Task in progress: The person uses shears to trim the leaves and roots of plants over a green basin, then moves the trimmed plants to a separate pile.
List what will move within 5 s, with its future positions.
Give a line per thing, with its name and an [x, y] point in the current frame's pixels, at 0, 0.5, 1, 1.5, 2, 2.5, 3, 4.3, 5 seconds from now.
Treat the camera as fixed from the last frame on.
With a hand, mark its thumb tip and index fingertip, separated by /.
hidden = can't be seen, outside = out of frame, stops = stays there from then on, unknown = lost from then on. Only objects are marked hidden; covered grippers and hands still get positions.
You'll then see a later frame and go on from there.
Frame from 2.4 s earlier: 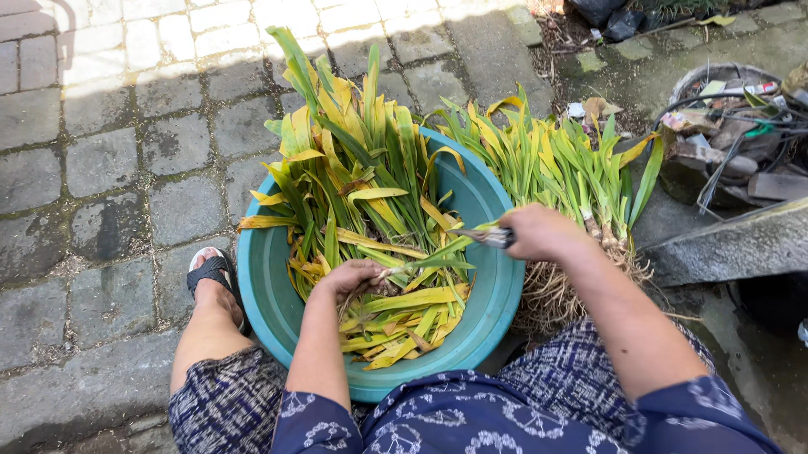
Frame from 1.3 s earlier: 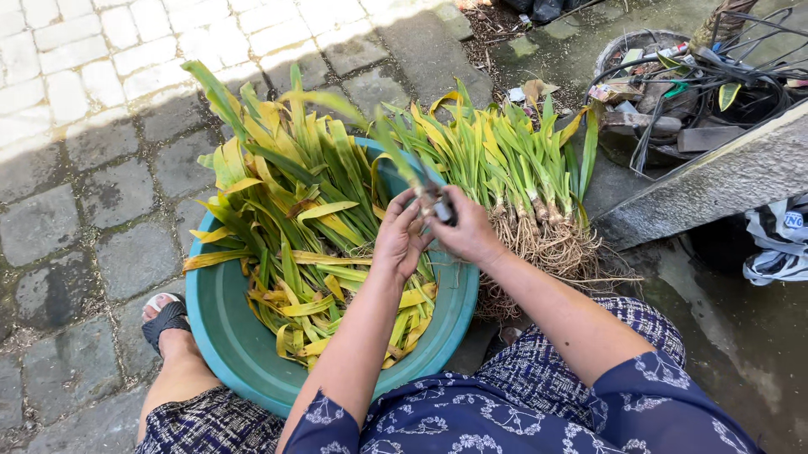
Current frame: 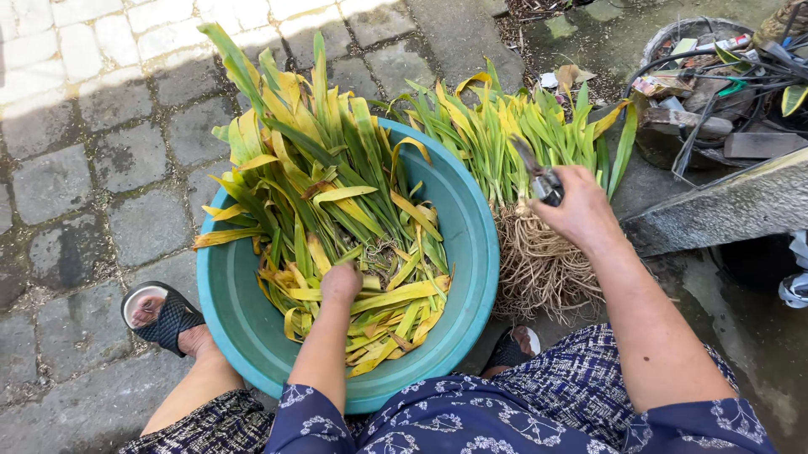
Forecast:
pruning shears: [539, 177] [488, 200] [484, 207] [477, 222] [470, 213] [465, 226] [446, 221] [403, 222] [402, 235]
long-leaved plant with brown roots: hidden hidden hidden [326, 191] [307, 138] [339, 115] [355, 189] [369, 203] [365, 216]
left hand: [359, 276]/[358, 277] [339, 245]/[338, 244] [353, 240]/[351, 243] [348, 223]/[340, 222] [317, 172]/[302, 164] [345, 146]/[346, 131] [357, 224]/[370, 215] [355, 234]/[361, 220] [347, 241]/[355, 229]
right hand: [533, 210]/[549, 180] [489, 229]/[499, 195] [484, 237]/[490, 204] [486, 254]/[487, 214] [479, 255]/[479, 207] [471, 264]/[474, 220] [457, 256]/[456, 211] [420, 244]/[412, 207] [422, 251]/[421, 235]

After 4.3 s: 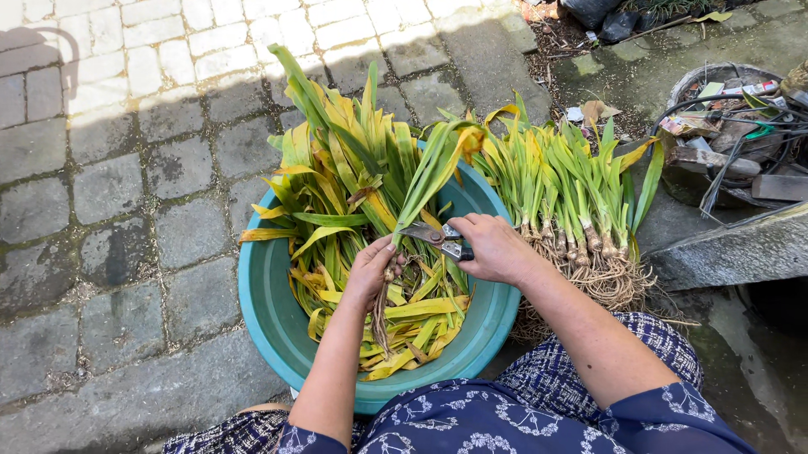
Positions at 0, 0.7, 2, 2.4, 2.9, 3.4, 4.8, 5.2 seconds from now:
pruning shears: [441, 238] [439, 251] [433, 259] [460, 259] [468, 253] [474, 232] [476, 231] [470, 246]
long-leaved plant with brown roots: [407, 219] [402, 231] [405, 234] [386, 243] [401, 241] [410, 224] [404, 241] [385, 241]
left hand: [392, 247]/[397, 235] [384, 254]/[392, 243] [389, 257]/[397, 251] [362, 268]/[369, 261] [387, 267]/[390, 252] [398, 247]/[403, 251] [388, 261]/[388, 269] [371, 264]/[368, 270]
right hand: [456, 261]/[450, 225] [458, 268]/[457, 252] [448, 284]/[447, 264] [482, 287]/[482, 277] [491, 277]/[488, 259] [493, 258]/[485, 228] [483, 255]/[481, 239] [484, 268]/[485, 255]

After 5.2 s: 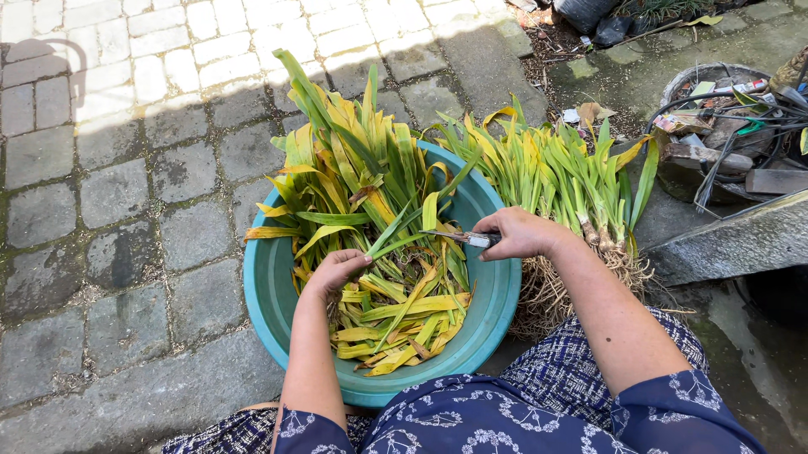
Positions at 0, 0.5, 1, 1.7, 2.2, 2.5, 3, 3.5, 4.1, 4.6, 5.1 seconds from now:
pruning shears: [468, 238] [495, 237] [477, 236] [481, 250] [603, 195] [550, 230] [546, 203] [535, 208] [534, 215] [516, 225] [495, 227]
long-leaved plant with brown roots: [385, 237] [363, 241] [356, 204] [445, 209] [594, 168] [582, 205] hidden hidden hidden hidden hidden
green and yellow plant with pale bulb: hidden hidden hidden hidden hidden hidden hidden [391, 216] [395, 184] [395, 207] [414, 174]
left hand: [371, 260]/[369, 266] [349, 265]/[346, 271] [365, 233]/[372, 228] [414, 202]/[434, 199] [379, 244]/[379, 240] [389, 257]/[390, 249] [406, 262]/[400, 262] [408, 251]/[403, 256] [380, 203]/[370, 189] [398, 246]/[390, 247] [422, 216]/[425, 214]
right hand: [482, 259]/[483, 247] [513, 258]/[506, 253] [494, 265]/[486, 245] [470, 265]/[471, 240] [581, 209]/[598, 192] [553, 258]/[568, 245] [544, 228]/[557, 208] [540, 232]/[549, 206] [540, 237]/[546, 213] [527, 249]/[529, 223] [506, 253]/[506, 222]

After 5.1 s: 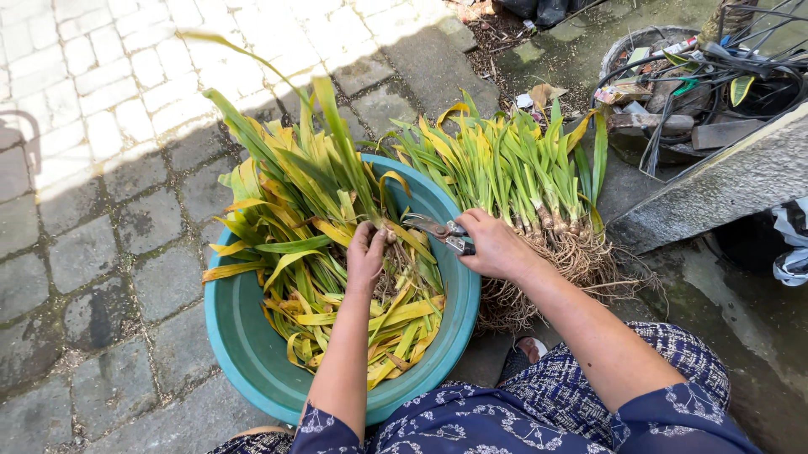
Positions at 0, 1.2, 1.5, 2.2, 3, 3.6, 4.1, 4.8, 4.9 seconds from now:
pruning shears: [446, 233] [459, 238] [457, 241] [446, 261] [445, 245] [491, 209] [525, 209] [479, 201] [475, 203]
green and yellow plant with pale bulb: [364, 192] [405, 197] [413, 203] [425, 227] [380, 212] [470, 176] [542, 188] hidden hidden
left hand: [379, 231]/[382, 229] [413, 245]/[421, 226] [407, 253]/[422, 237] [388, 270]/[406, 260] [382, 260]/[385, 241] [441, 220]/[436, 204] [341, 254]/[341, 249] [369, 269]/[363, 268] [369, 269]/[367, 270]
right hand: [460, 257]/[457, 226] [462, 264]/[464, 237] [467, 262]/[461, 233] [475, 273]/[472, 263] [441, 275]/[443, 250] [476, 228]/[483, 205] [526, 237]/[544, 222] [480, 220]/[489, 198] [475, 223]/[483, 199]

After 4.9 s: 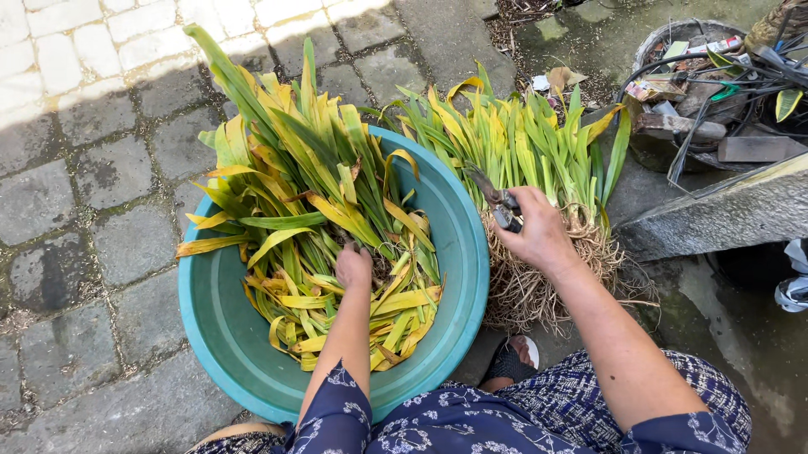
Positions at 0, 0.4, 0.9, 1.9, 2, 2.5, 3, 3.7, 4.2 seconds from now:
pruning shears: [497, 202] [475, 211] [470, 220] [416, 249] [416, 248] [425, 244] [424, 242] [564, 195] [563, 189]
broad-leaved plant with roots: hidden hidden [332, 232] [327, 224] [350, 227] [379, 224] [375, 223] [586, 177] hidden
left hand: [364, 253]/[360, 253] [354, 262]/[354, 264] [347, 257]/[345, 253] [356, 253]/[355, 250] [376, 255]/[374, 254] [398, 254]/[400, 258] [394, 248]/[397, 251] [331, 238]/[335, 231] [363, 286]/[364, 291]
right hand: [495, 224]/[506, 198] [477, 232]/[485, 204] [474, 248]/[479, 214] [417, 283]/[417, 248] [415, 281]/[418, 247] [425, 269]/[425, 244] [429, 278]/[429, 251] [556, 227]/[572, 212] [554, 217]/[577, 196]

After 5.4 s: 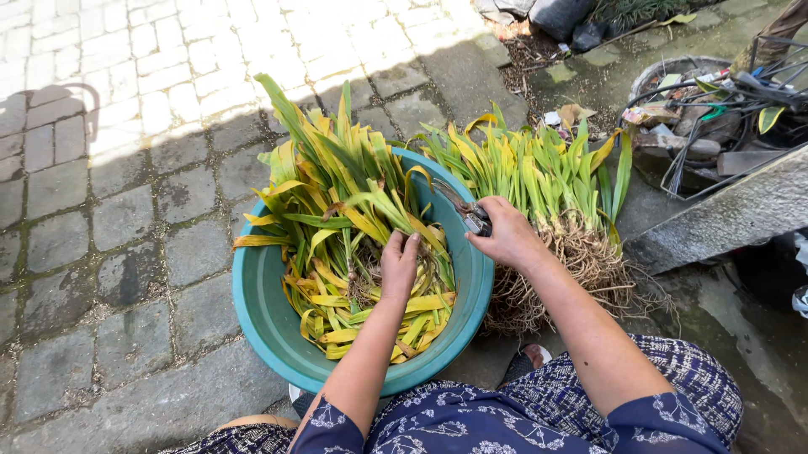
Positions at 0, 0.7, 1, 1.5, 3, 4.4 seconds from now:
pruning shears: [468, 212] [437, 239] [430, 254] [428, 267] [448, 256] [564, 208]
slender plant with curved leaves: [396, 218] [395, 225] [402, 235] [409, 246] [367, 240] [580, 193]
left hand: [416, 234]/[417, 232] [384, 248]/[400, 237] [388, 252]/[401, 248] [371, 235]/[409, 261] [370, 251]/[378, 245] [387, 269]/[387, 268]
right hand: [470, 235]/[477, 208] [455, 261]/[452, 233] [452, 269]/[445, 244] [454, 281]/[450, 264] [462, 284]/[458, 263] [561, 231]/[583, 223]

